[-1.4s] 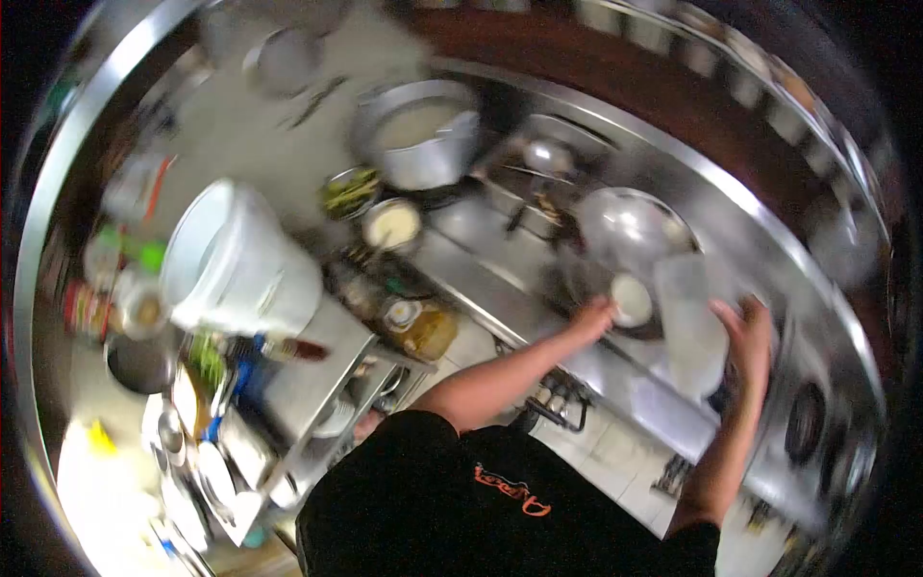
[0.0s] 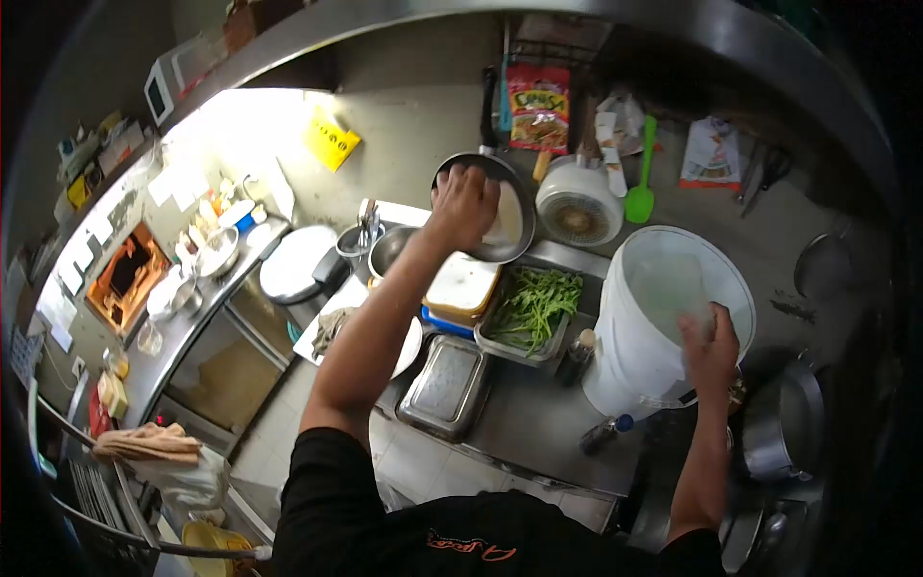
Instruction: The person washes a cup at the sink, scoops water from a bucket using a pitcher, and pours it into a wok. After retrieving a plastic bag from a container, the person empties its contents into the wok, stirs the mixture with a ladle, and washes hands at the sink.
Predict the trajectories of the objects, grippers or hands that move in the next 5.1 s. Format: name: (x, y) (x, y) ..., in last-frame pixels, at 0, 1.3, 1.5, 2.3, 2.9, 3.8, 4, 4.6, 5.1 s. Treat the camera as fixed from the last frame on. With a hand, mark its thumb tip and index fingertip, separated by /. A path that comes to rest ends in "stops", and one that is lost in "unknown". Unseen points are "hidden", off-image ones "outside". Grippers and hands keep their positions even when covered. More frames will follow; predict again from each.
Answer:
small white cup: (479, 190) (532, 23) hidden hidden hidden hidden hidden hidden hidden
small steel bowl of liquid: (186, 297) (186, 297) (186, 297) (186, 297) (191, 300) (175, 319) stops
large steel colander of yellow food: (218, 252) (218, 252) (218, 252) (218, 252) (218, 252) (208, 250) (224, 257) (198, 265) (193, 261)
left hand: (493, 194)/(482, 187) (543, 71)/(535, 68) (490, 122)/(486, 125) (195, 355)/(195, 358) (161, 304)/(167, 309) (168, 274)/(168, 280) (182, 262)/(196, 265) (155, 271)/(157, 275) (180, 294)/(186, 299)
right hand: (687, 323)/(707, 306) (590, 434)/(580, 423) (495, 402)/(508, 397) (225, 309)/(224, 293) (189, 284)/(202, 281) (205, 239)/(209, 235) (228, 243)/(237, 240) (205, 262)/(214, 257) (209, 253)/(222, 250)

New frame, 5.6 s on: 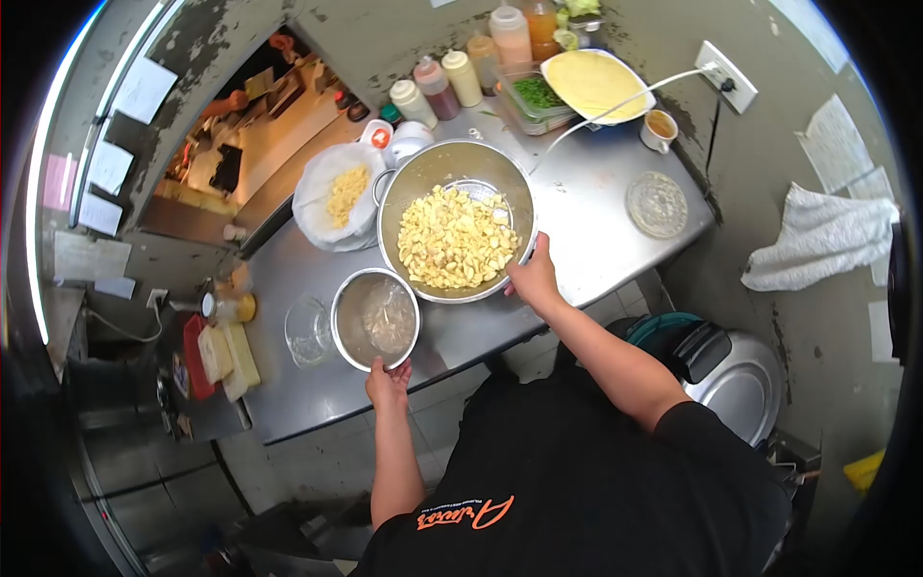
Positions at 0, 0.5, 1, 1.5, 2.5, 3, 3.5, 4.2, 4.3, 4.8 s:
small steel bowl of liquid: (375, 319) (350, 334) stops
large steel colander of yellow food: (456, 221) (429, 252) stops
large silver rice cooker: (728, 387) (728, 387) (710, 409) (707, 408) (732, 382) (658, 223) (631, 170) (636, 213) stops
round green bin lid: (658, 329) (658, 329) (658, 329) (658, 329) (658, 329) (658, 329) (658, 329) (658, 329) (658, 329) (717, 388)
left hand: (377, 357)/(388, 356) (387, 380)/(406, 382) (643, 199)/(636, 213) (719, 356)/(700, 331) (702, 256)/(705, 271) (494, 64)/(528, 79) (474, 17)/(508, 34) (615, 382)/(607, 369) (607, 381)/(602, 363) (706, 363)/(722, 353)
right hand: (511, 264)/(525, 240) (515, 312)/(529, 273) (757, 456)/(758, 459) (768, 459)/(756, 458) (794, 497)/(793, 473) (799, 351)/(785, 318) (790, 292)/(771, 257) (690, 408)/(696, 420) (660, 429)/(655, 434) (730, 472)/(731, 451)

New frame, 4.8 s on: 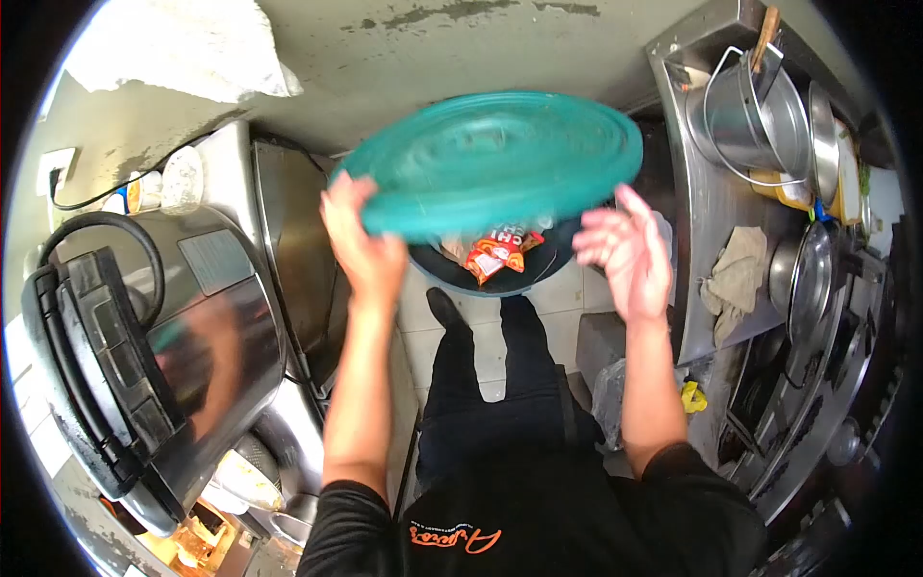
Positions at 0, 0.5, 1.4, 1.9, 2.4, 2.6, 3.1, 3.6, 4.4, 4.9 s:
large silver rice cooker: (151, 361) (151, 361) (151, 361) (151, 361) (151, 361) (151, 361) (151, 361) (151, 361) (120, 360) (130, 410)
round green bin lid: (487, 162) (457, 59) (503, 187) (496, 197) (491, 190) (497, 201) stops
white plastic bag: hidden (522, 158) (600, 358) (697, 527) (727, 564) (735, 539) (771, 417) (756, 271) stops
left hand: (389, 212)/(369, 184) (362, 38)/(322, 38) (440, 273)/(439, 246) (476, 319)/(465, 273) (480, 321)/(478, 275) (508, 333)/(494, 290) (679, 343)/(668, 307) (739, 427)/(749, 353) (70, 435)/(74, 409) unknown
right hand: (654, 220)/(614, 192) (514, 170)/(543, 140) (633, 428)/(653, 376) outside/(730, 563) outside outside (795, 484)/(819, 439) (805, 339)/(818, 311) (49, 438)/(78, 371) unknown

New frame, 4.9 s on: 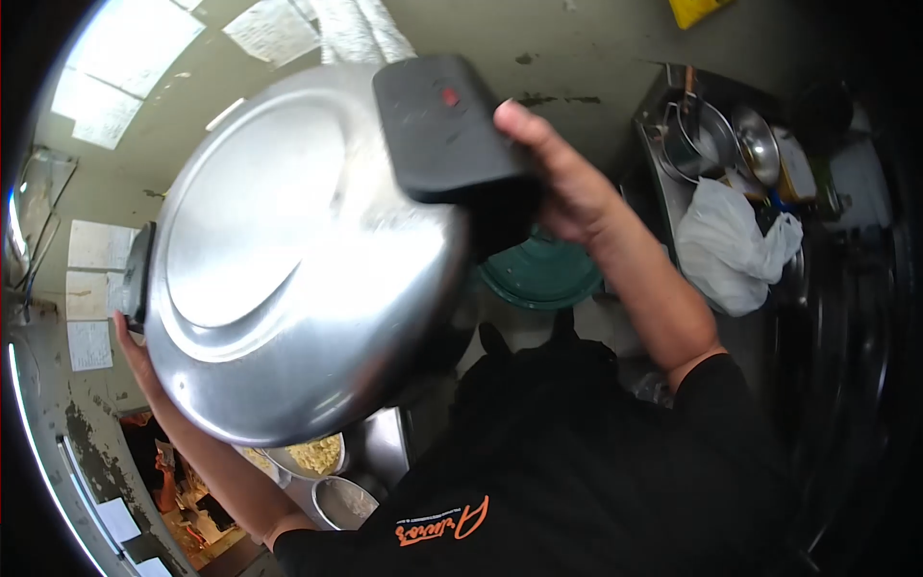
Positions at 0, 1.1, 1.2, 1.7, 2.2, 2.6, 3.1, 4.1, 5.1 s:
large silver rice cooker: (310, 252) (546, 214) (554, 210) (564, 191) (564, 191) (564, 191) hidden hidden hidden
white plastic bag: (730, 247) (730, 247) (730, 247) (713, 242) (796, 285) (822, 282) (840, 307) (871, 359) (880, 358)
left hand: (123, 314)/(153, 294) (440, 227)/(458, 221) (442, 221)/(461, 214) (554, 292)/(551, 300) (834, 268)/(839, 212) (872, 281)/(873, 256) (868, 303)/(874, 286) unknown
right hand: (513, 102)/(458, 130) (644, 155)/(648, 157) (661, 165)/(670, 152) (743, 262)/(761, 247) (879, 304)/(881, 295) unknown

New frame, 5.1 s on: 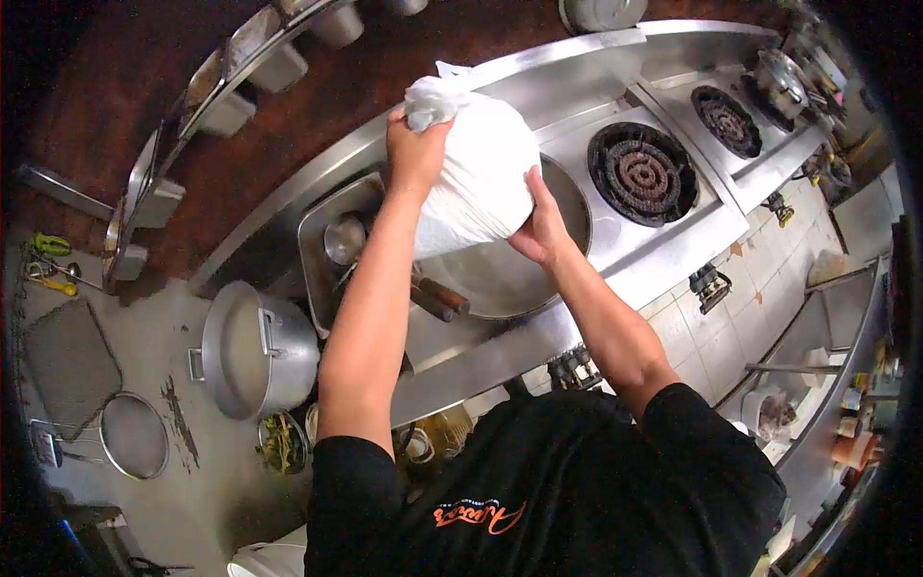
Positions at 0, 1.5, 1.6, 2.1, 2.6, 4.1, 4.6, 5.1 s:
white plastic bag: (473, 169) (451, 180) (449, 182) (457, 176) (469, 166) stops
left hand: (449, 110)/(434, 106) (387, 118)/(383, 120) (387, 120)/(385, 123) (409, 114)/(402, 125) (450, 110)/(438, 112) (434, 111)/(429, 105) (437, 96)/(436, 104) (460, 108)/(452, 106)
right hand: (531, 167)/(497, 168) (506, 165)/(488, 179) (503, 165)/(488, 184) (505, 164)/(492, 196) (520, 169)/(497, 188) (499, 148)/(498, 171) (510, 153)/(510, 184) (456, 184)/(467, 126)

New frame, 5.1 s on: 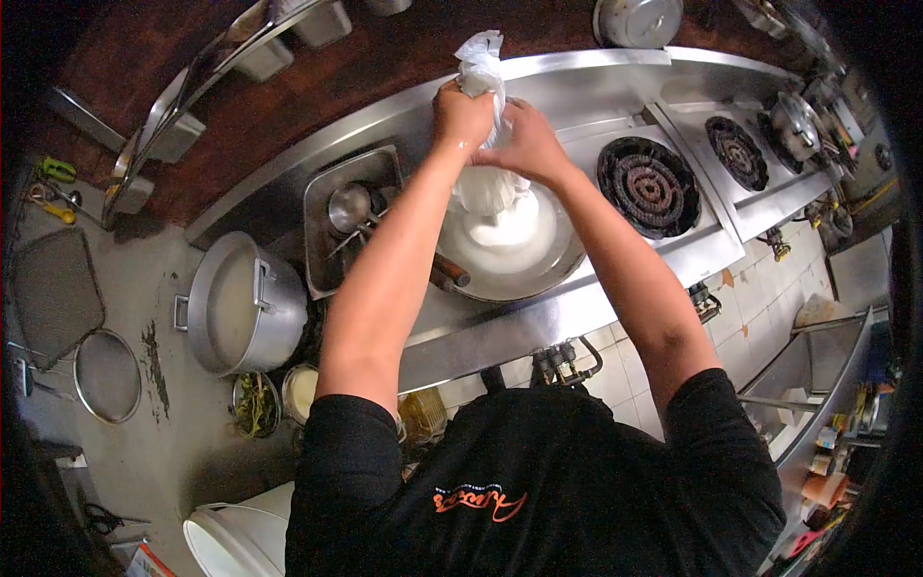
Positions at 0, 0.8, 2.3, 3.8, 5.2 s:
white plastic bag: (486, 151) (501, 155) (516, 129) (479, 145) (492, 151)
left hand: (492, 88)/(484, 86) (491, 186)/(479, 154) (520, 160)/(507, 121) (484, 139)/(482, 116) (485, 157)/(474, 142)
right hand: (477, 158)/(495, 107) (478, 113)/(488, 111) (467, 106)/(482, 91) (527, 160)/(521, 148) (534, 169)/(534, 165)

